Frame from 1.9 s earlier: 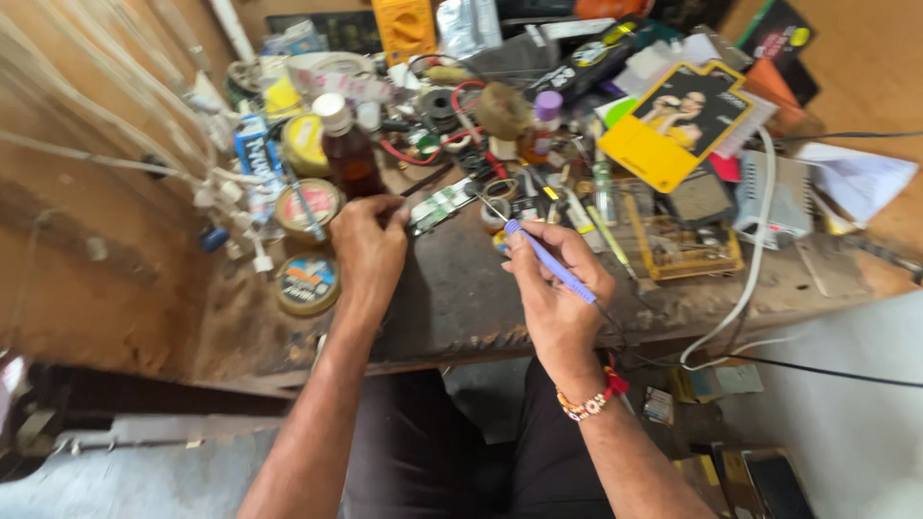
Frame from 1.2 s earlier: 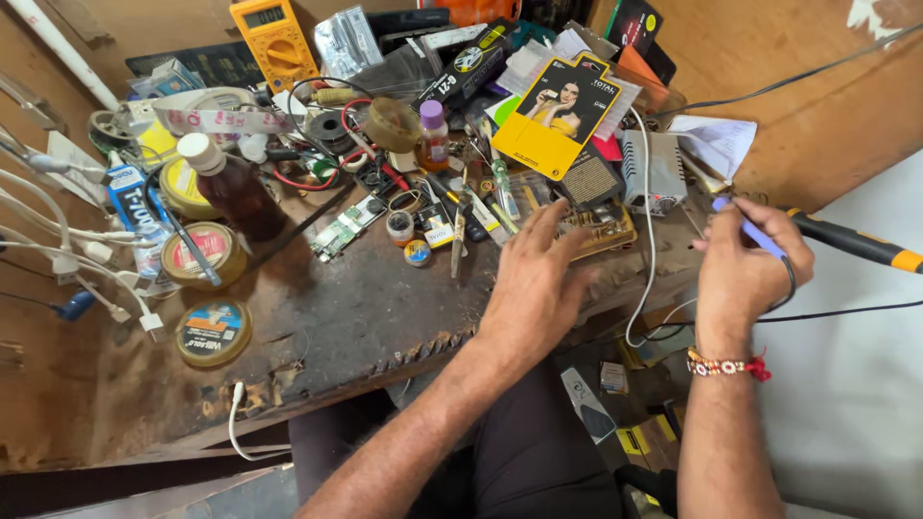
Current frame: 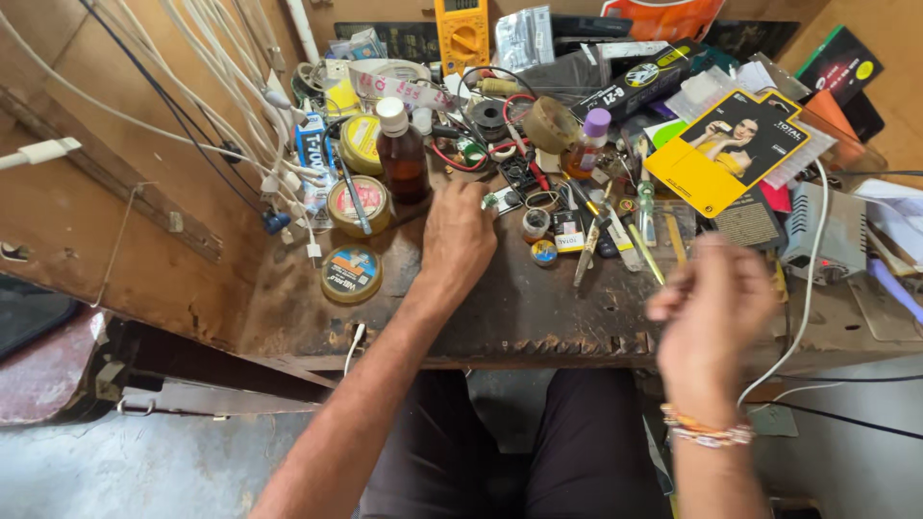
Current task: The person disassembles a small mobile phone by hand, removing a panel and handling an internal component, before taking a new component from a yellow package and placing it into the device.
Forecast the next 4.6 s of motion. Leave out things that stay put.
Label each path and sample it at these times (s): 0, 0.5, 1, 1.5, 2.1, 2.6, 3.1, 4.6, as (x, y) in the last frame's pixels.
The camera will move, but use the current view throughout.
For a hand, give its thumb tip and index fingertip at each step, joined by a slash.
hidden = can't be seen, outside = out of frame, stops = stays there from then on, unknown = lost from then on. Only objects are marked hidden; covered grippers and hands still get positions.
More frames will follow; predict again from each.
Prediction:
phone circuit board with screen: (496, 205) (494, 199) (481, 226) (482, 238) (490, 220) (476, 243) (474, 250) (523, 220)
left hand: (491, 211)/(487, 191) (500, 211)/(476, 193) (482, 215)/(479, 212) (478, 227)/(475, 225) (486, 232)/(486, 207) (456, 226)/(477, 216) (468, 235)/(475, 226) (479, 207)/(520, 215)
right hand: (713, 240)/(709, 259) (571, 256)/(576, 258) (553, 257)/(556, 257) (521, 247)/(519, 246) (497, 241)/(505, 226) (521, 233)/(533, 216) (511, 235)/(529, 205) (515, 226)/(536, 213)

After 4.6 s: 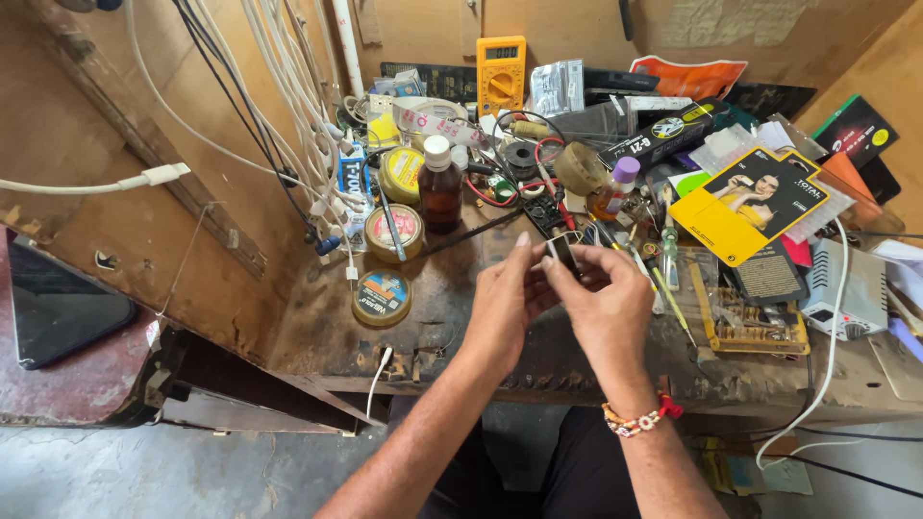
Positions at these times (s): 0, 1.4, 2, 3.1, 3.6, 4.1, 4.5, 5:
phone circuit board with screen: (562, 257) (614, 286) (524, 277) (505, 293) (509, 278) (551, 235) (549, 238) (492, 269)
black phone housing: (544, 215) (507, 239) (479, 264) (479, 264) (479, 264) (482, 273) (495, 272) (490, 273)
left hand: (519, 241)/(556, 251) (503, 244)/(487, 223) (503, 275)/(525, 270) (504, 287)/(481, 227) (498, 275)/(471, 223) (494, 296)/(447, 268) (465, 253)/(459, 246) (424, 234)/(462, 243)
right hand: (554, 262)/(574, 251) (606, 277)/(617, 270) (512, 263)/(540, 262) (503, 312)/(488, 263) (502, 299)/(504, 259) (551, 254)/(553, 235) (545, 256)/(550, 238) (487, 286)/(492, 253)

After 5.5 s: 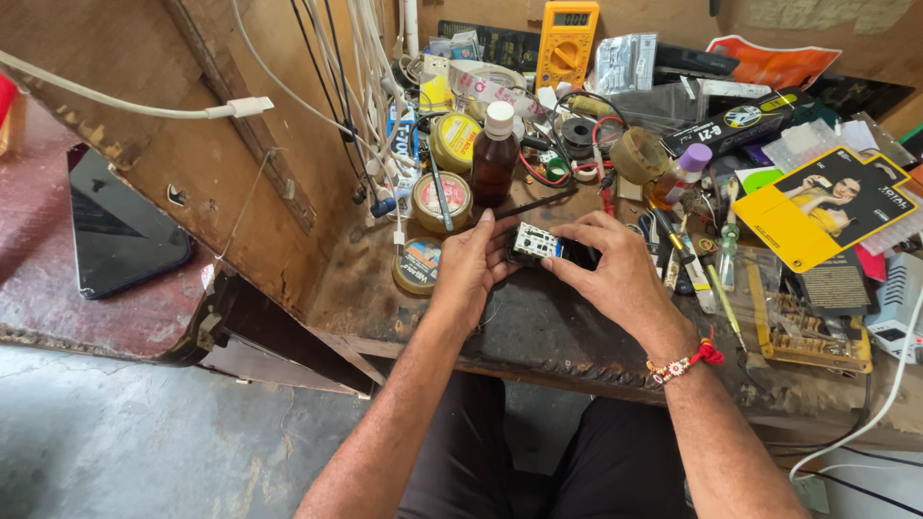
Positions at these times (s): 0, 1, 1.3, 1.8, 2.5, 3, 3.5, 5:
black phone housing: (545, 255) (547, 248) (547, 247) (543, 246) (552, 247) (554, 242) (561, 236) (546, 254)
left hand: (484, 213)/(516, 222) (510, 238)/(519, 211) (511, 239)/(519, 210) (510, 226)/(522, 212) (522, 233)/(516, 221) (520, 245)/(519, 222) (539, 252)/(541, 242) (519, 259)/(505, 238)
right hand: (546, 265)/(554, 232) (547, 256)/(552, 224) (549, 258)/(551, 225) (545, 256)/(549, 226) (593, 243)/(600, 225) (561, 257)/(566, 257) (555, 242)/(556, 245) (577, 270)/(590, 260)

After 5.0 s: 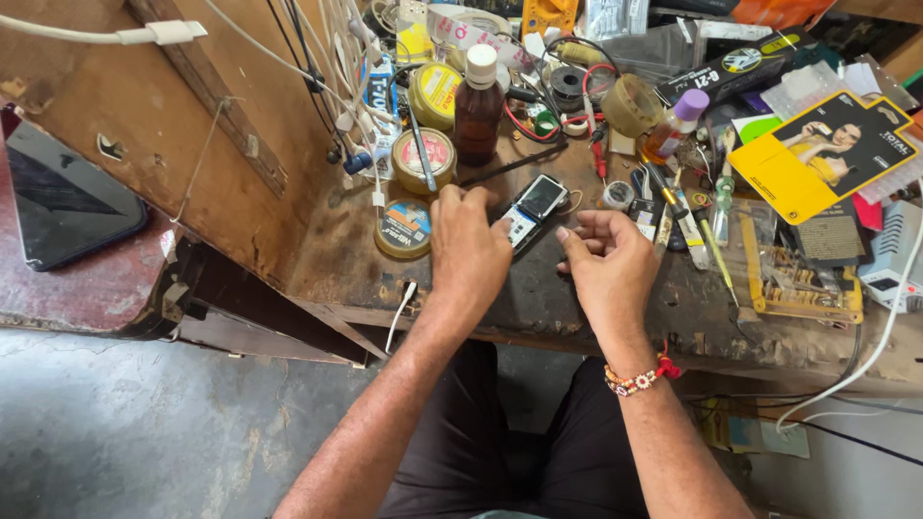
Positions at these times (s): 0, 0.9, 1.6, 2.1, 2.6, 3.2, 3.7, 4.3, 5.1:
left hand: (503, 221)/(488, 200) (519, 229)/(505, 176) (529, 232)/(513, 208) (527, 234)/(510, 213) (526, 235)/(509, 215) (526, 234)/(509, 216) (525, 234)/(508, 197) (523, 237)/(507, 192) (519, 236)/(504, 191)
right hand: (564, 231)/(578, 220) (533, 203)/(535, 185) (557, 197)/(560, 193) (559, 192)/(559, 185) (555, 186)/(556, 179) (553, 182)/(558, 173) (550, 182)/(553, 179) (548, 185)/(552, 187) (553, 191)/(557, 191)

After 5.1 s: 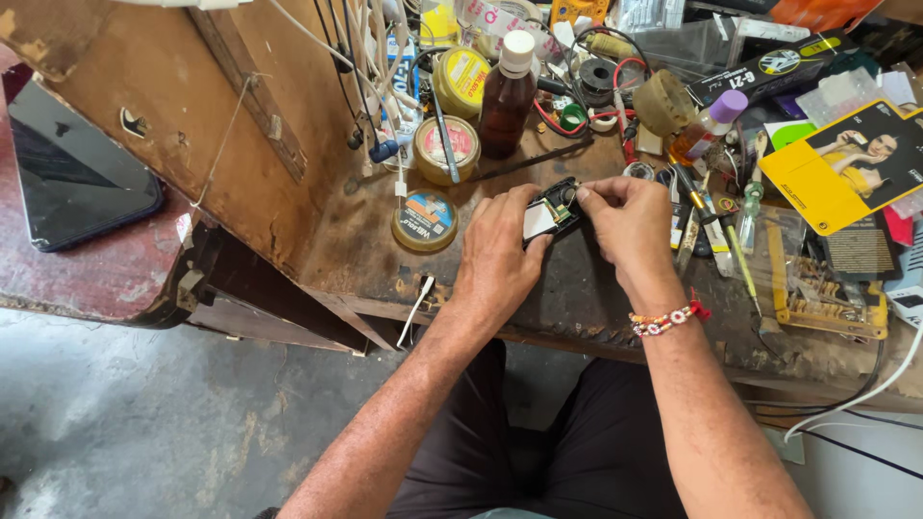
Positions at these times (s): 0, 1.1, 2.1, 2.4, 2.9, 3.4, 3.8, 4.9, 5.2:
black phone housing: (554, 212) (548, 214) (554, 211) (559, 210) (555, 182) (541, 196) (552, 199) stops
left hand: (546, 237)/(534, 189) (544, 237)/(533, 194) (542, 239)/(533, 192) (552, 238)/(538, 189) (559, 208)/(532, 167) (545, 217)/(530, 165) (529, 190)/(524, 180) (536, 197)/(534, 185) (535, 195)/(536, 183)
right hand: (581, 190)/(583, 191) (565, 189)/(576, 174) (583, 181)/(583, 180) (590, 178)/(589, 175) (590, 190)/(587, 183) (557, 210)/(568, 196) (559, 211)/(565, 201) (566, 199)/(572, 193) (575, 198)/(578, 195)

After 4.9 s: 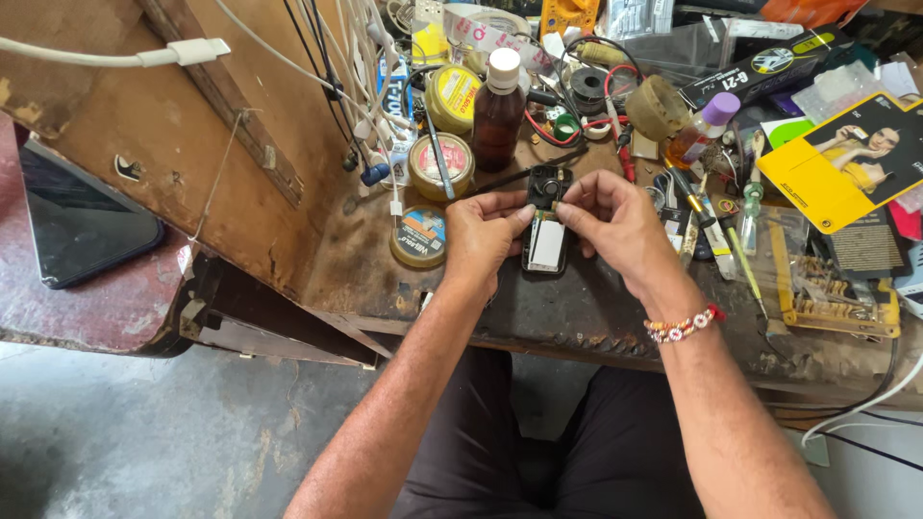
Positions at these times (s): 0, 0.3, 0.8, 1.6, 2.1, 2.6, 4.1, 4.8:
phone circuit board with screen: (545, 238) (549, 239) (571, 226) (562, 240) (559, 246) stops
left hand: (532, 208)/(530, 196) (531, 206)/(532, 194) (524, 208)/(513, 192) (562, 224)/(562, 216) (556, 229)/(555, 220) (553, 231)/(554, 222) (551, 232)/(550, 220) (548, 231)/(546, 218)
right hand: (561, 209)/(567, 203) (570, 207)/(573, 205) (590, 190)/(597, 189) (594, 174)/(593, 155) (558, 204)/(561, 187) (568, 182)/(564, 170) (559, 200)/(564, 185) (570, 185)/(572, 181)

